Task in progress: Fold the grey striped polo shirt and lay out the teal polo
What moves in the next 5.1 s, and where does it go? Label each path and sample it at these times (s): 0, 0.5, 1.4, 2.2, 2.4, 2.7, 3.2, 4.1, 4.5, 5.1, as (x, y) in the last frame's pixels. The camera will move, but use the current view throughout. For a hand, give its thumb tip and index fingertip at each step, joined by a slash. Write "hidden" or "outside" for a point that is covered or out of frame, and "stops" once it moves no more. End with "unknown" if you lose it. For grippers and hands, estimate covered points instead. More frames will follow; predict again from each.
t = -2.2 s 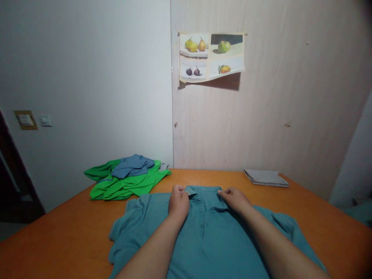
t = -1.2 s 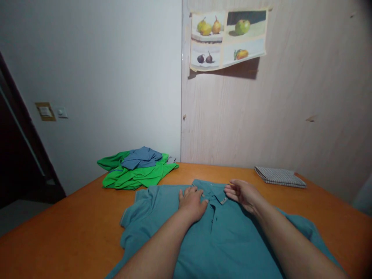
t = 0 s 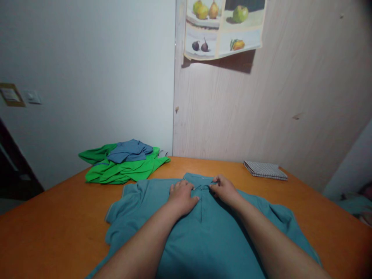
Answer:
teal polo shirt: (202, 234) (203, 235) (203, 238) (204, 239) stops
left hand: (198, 198)/(194, 190) (204, 215)/(197, 209) (199, 221)/(196, 209) (197, 212)/(200, 212) (199, 214)/(203, 211) (201, 217)/(205, 213) (198, 215)/(202, 214) (201, 211)/(205, 214) (202, 210)/(205, 213) (202, 209)/(205, 210)
right hand: (210, 186)/(213, 183) (210, 188)/(211, 188) (213, 187)/(209, 186) (213, 217)/(212, 215) (213, 216)/(212, 216) (206, 210)/(212, 216) (210, 213)/(212, 215) (210, 211)/(211, 213) stops

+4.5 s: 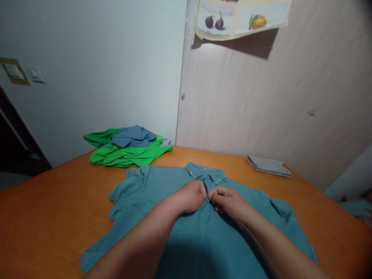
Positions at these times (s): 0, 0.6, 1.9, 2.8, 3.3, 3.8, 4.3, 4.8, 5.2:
left hand: (201, 198)/(204, 201) (202, 197)/(204, 198) (204, 197)/(201, 186) (205, 197)/(203, 185) (199, 198)/(206, 194) (197, 191)/(201, 192) (202, 193)/(204, 188) (200, 191)/(203, 188) (199, 188)/(200, 189)
right hand: (210, 198)/(210, 200) (211, 200)/(210, 201) (207, 200)/(208, 201) (209, 197)/(209, 198) (209, 197)/(210, 199) (217, 185)/(219, 190) (210, 192)/(206, 192) stops

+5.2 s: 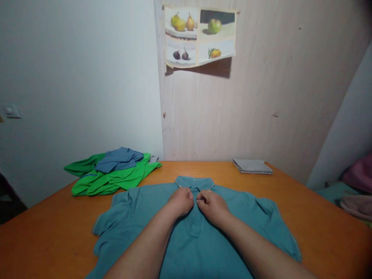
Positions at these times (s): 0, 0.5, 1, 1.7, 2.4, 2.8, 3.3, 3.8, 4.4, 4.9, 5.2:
left hand: (190, 202)/(191, 203) (192, 201)/(193, 203) (190, 201)/(193, 201) (194, 197)/(194, 199) (193, 197)/(192, 198) (196, 200)/(193, 196) (197, 197)/(191, 192) (197, 198)/(191, 190) (196, 199)/(191, 189) (197, 201)/(196, 190) (194, 201)/(198, 193)

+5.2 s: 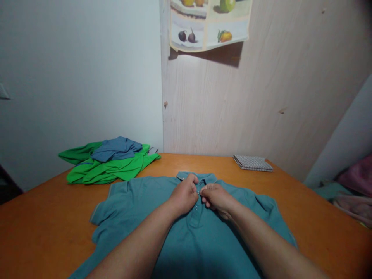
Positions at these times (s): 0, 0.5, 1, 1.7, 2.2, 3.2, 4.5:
left hand: (193, 195)/(198, 186) (187, 187)/(191, 181) (190, 188)/(194, 183) (192, 185)/(195, 185) (194, 184)/(195, 185) (194, 183)/(195, 185) (197, 181)/(196, 183)
right hand: (201, 194)/(202, 195) (203, 186)/(200, 183) (203, 187)/(199, 179) (201, 184)/(197, 178) (202, 183)/(198, 181) (202, 183)/(199, 184) (200, 184)/(200, 186)

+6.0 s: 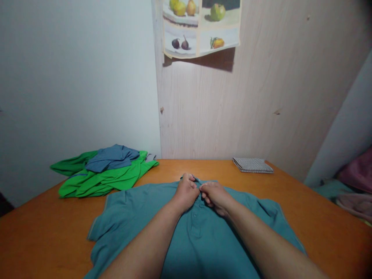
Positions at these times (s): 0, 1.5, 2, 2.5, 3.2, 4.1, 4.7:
left hand: (199, 192)/(195, 181) (181, 181)/(181, 177) (183, 181)/(185, 182) unknown

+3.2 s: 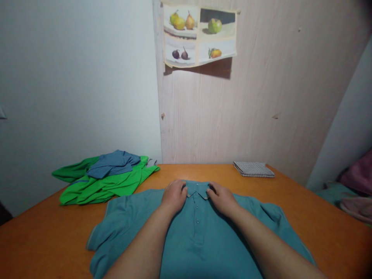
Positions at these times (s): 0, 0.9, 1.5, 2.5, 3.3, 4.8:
teal polo shirt: (198, 244) (197, 243) (197, 242) (197, 243) hidden (197, 215)
left hand: (185, 189)/(186, 185) (158, 177)/(160, 175) (146, 196)/(145, 197) (172, 199)/(163, 190) unknown

